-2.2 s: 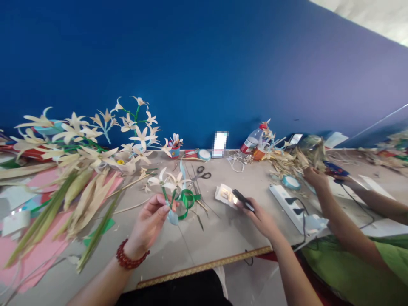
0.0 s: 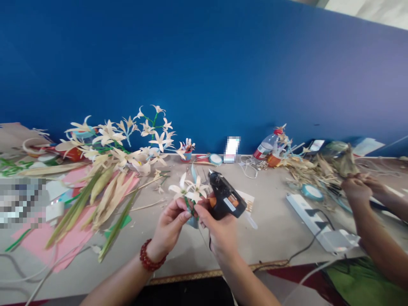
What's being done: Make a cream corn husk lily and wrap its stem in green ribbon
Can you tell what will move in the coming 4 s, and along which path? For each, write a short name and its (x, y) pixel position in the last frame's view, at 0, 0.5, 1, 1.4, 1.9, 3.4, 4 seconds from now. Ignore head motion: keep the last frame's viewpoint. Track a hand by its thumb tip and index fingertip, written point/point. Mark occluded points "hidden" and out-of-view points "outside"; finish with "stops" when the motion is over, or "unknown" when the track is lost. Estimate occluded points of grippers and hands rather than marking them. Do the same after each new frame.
black hot glue gun: (224, 196) (239, 195) (227, 211) (228, 239) (216, 240) stops
cream corn husk lily: (181, 190) (174, 193) (158, 194) (159, 202) (160, 206) (158, 207) (156, 211)
cream corn husk lily with green stem: (198, 190) (216, 186) (210, 216) hidden hidden hidden hidden
left hand: (189, 212)/(186, 213) (184, 213)/(183, 214) (169, 214)/(171, 214) (175, 218)/(176, 219) (175, 223)/(176, 223) (175, 226)/(174, 226) (173, 226)/(175, 227)
right hand: (197, 204)/(205, 200) (214, 200)/(223, 197) (217, 214)/(218, 214) (213, 248)/(209, 252) (206, 250)/(211, 254) stops

